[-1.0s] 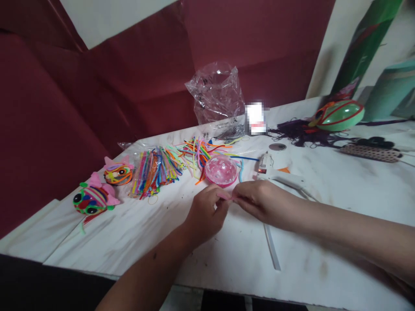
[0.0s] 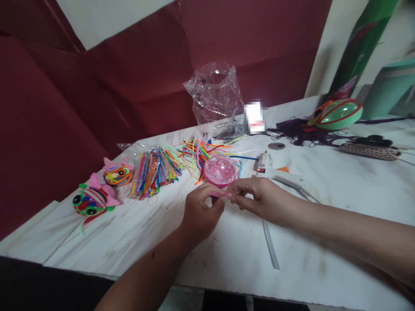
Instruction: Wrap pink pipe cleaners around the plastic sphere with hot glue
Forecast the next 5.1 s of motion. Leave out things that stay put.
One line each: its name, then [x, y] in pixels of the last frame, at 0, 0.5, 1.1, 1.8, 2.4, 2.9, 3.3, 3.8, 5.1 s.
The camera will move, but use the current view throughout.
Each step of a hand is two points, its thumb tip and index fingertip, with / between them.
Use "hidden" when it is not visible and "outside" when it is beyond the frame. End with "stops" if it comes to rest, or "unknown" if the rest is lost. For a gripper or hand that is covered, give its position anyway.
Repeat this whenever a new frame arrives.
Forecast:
small pink pipe cleaner coil: [224, 194] [224, 192] [222, 194] [225, 188] [228, 198] [225, 191] [230, 204] [225, 194] [230, 204]
left hand: [226, 196]/[227, 201] [226, 195]/[227, 198] [225, 195]/[225, 199] [228, 193]/[225, 194] [228, 201]/[229, 206] [227, 195]/[225, 199] [229, 205]/[229, 212] [227, 197]/[223, 203] [226, 207]/[227, 213]
right hand: [230, 198]/[231, 205] [230, 193]/[234, 204] [229, 196]/[234, 205] [232, 188]/[234, 198] [235, 200]/[241, 211] [227, 192]/[232, 201] [236, 205]/[242, 216] [229, 199]/[235, 207] [233, 200]/[235, 206]

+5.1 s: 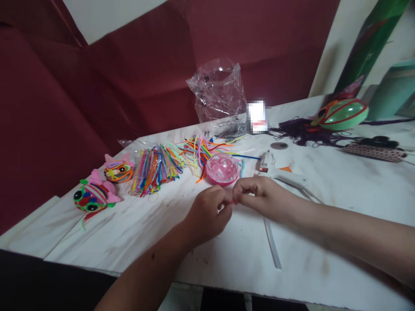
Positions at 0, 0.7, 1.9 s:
small pink pipe cleaner coil: [233, 202] [229, 192] [228, 200]
left hand: [229, 205]/[229, 211] [229, 193]/[225, 197] [230, 203]/[226, 203]
right hand: [235, 198]/[238, 205] [233, 189]/[233, 200] [227, 197]/[229, 200]

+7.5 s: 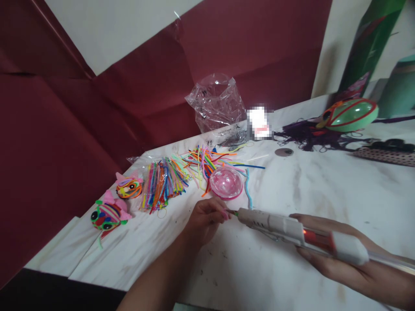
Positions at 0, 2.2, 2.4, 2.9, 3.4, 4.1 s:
small pink pipe cleaner coil: [228, 213] [212, 220] [216, 222] [223, 219] [229, 210] [231, 211]
white hot glue gun: [305, 237] hidden [301, 194] stops
left hand: [227, 217]/[223, 218] [213, 224]/[211, 226] [217, 231]/[215, 228] [224, 224]/[223, 222] [226, 210]/[225, 216] [229, 214]/[229, 221]

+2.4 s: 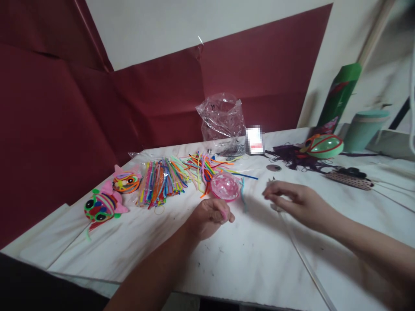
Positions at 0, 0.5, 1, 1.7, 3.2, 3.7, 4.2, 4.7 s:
small pink pipe cleaner coil: [224, 212] [229, 211] [232, 206] [233, 207] stops
left hand: [225, 218]/[223, 216] [230, 214]/[227, 214] [229, 206]/[228, 211] [231, 210]/[231, 215] [233, 210]/[232, 216] [232, 208]/[230, 216] [233, 210]/[232, 215] [234, 210]/[234, 215]
right hand: [254, 201]/[256, 206] [236, 210]/[231, 217] [234, 206]/[236, 213] [235, 207]/[237, 217] [239, 214]/[241, 218] [236, 210]/[239, 215] stops

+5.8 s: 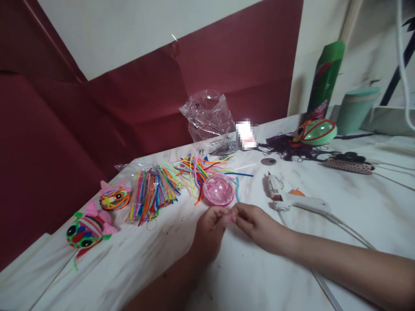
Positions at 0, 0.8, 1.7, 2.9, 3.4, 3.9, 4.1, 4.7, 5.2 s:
small pink pipe cleaner coil: [230, 216] [231, 210] [241, 184] [242, 191] [239, 191] [238, 196] [237, 195] [237, 216] [232, 209]
pink-wrapped plastic sphere shell: [219, 191] [219, 191] [202, 178] [223, 194] [219, 196] [222, 204] [222, 206] [227, 198] [227, 198]
left hand: [227, 216]/[227, 218] [216, 209]/[219, 216] [191, 175]/[196, 167] [207, 190]/[221, 184] [203, 186]/[218, 183] [205, 187]/[208, 189] [217, 199]/[215, 187] [236, 215]/[239, 219] [231, 208]/[233, 212]
right hand: [231, 216]/[237, 223] [231, 206]/[237, 212] [237, 183]/[242, 187] [237, 194]/[242, 199] [237, 190]/[243, 195] [234, 195]/[242, 201] [236, 192]/[242, 198] [238, 212]/[237, 220] [232, 207]/[231, 211]

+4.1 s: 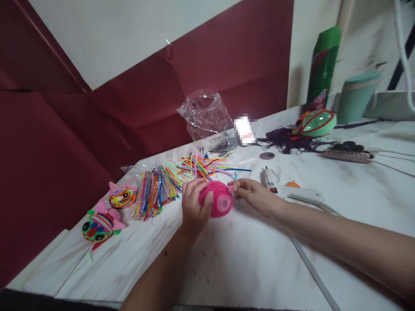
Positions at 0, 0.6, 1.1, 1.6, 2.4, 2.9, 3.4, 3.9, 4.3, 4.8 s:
small pink pipe cleaner coil: [231, 189] [228, 208] [224, 202] [227, 203] [229, 185] [226, 192] [229, 194] stops
pink-wrapped plastic sphere shell: [216, 200] [220, 192] [220, 192] [220, 192] [224, 195] [218, 192] stops
left hand: [211, 193]/[209, 183] [227, 207]/[230, 211] [223, 201]/[225, 204] [223, 203]/[225, 209] [237, 209]/[227, 188] [225, 204]/[211, 179] [226, 203]/[213, 181] [227, 204]/[215, 182] [227, 204]/[216, 182] [226, 204]/[210, 181]
right hand: [230, 187]/[236, 192] [228, 204]/[228, 211] [224, 200]/[224, 203] [229, 200]/[231, 209] [225, 187]/[233, 192] [223, 195]/[233, 199] [226, 196]/[236, 200] stops

